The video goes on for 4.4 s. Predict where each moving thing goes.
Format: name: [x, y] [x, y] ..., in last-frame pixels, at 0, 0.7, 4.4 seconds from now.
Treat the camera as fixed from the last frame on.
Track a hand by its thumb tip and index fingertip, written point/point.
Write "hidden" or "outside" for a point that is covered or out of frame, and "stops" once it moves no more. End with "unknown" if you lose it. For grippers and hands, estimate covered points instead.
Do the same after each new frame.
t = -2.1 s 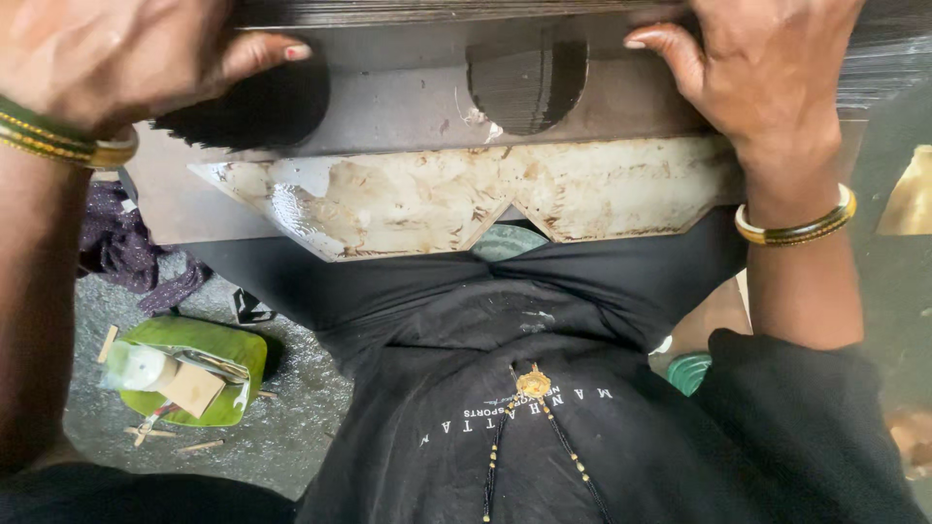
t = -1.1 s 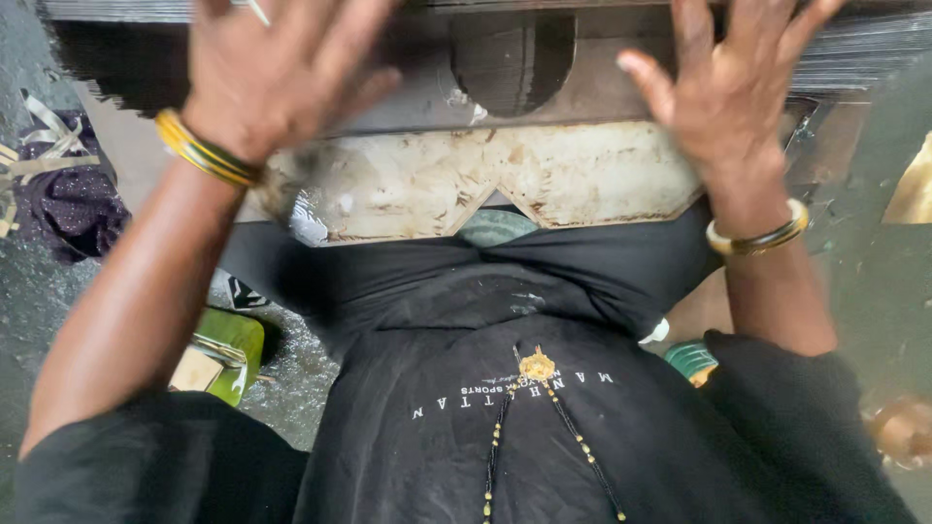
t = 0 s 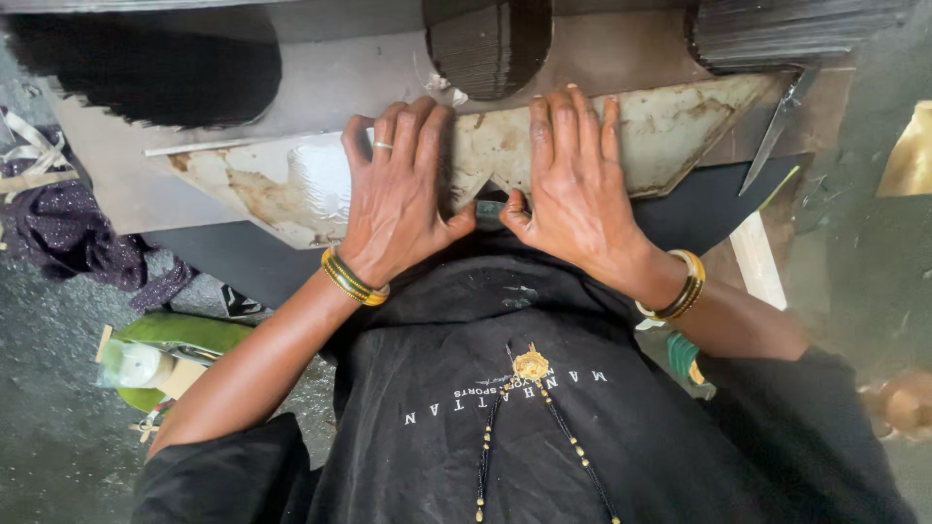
stained notched metal sheet: [488, 147] [528, 135] outside
left hand: [471, 207]/[440, 105] [450, 204]/[419, 151] outside
right hand: [510, 194]/[543, 100] [513, 181]/[543, 132] [854, 52]/[845, 70]

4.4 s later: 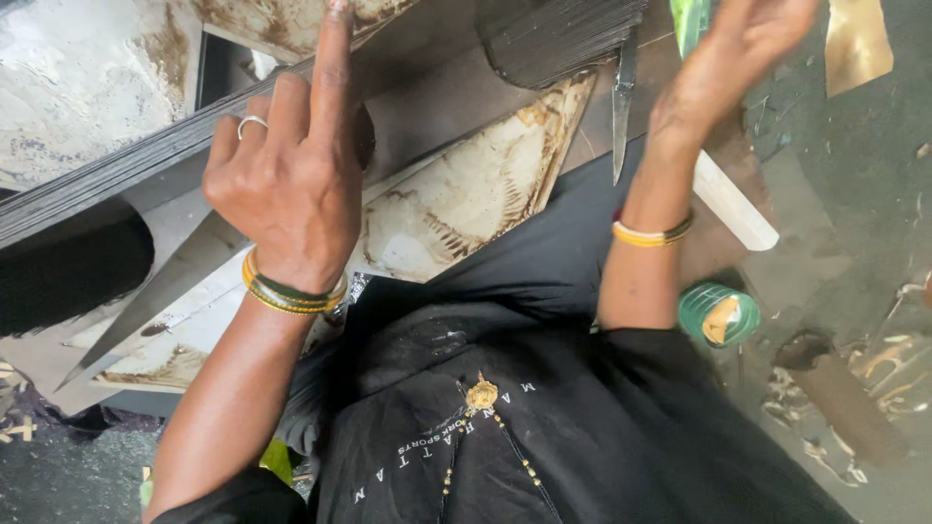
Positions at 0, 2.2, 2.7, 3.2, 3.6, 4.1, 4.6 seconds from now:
stack of thin dark metal sheets: [197, 134] [197, 134] [304, 110] [294, 96] [268, 104] [282, 132] [303, 109]
left hand: [303, 112]/[323, 11] [232, 135]/[234, 111] [235, 181]/[229, 157] [185, 178]/[190, 165] [202, 212]/[154, 206] [206, 230]/[124, 176] [228, 261]/[185, 213]

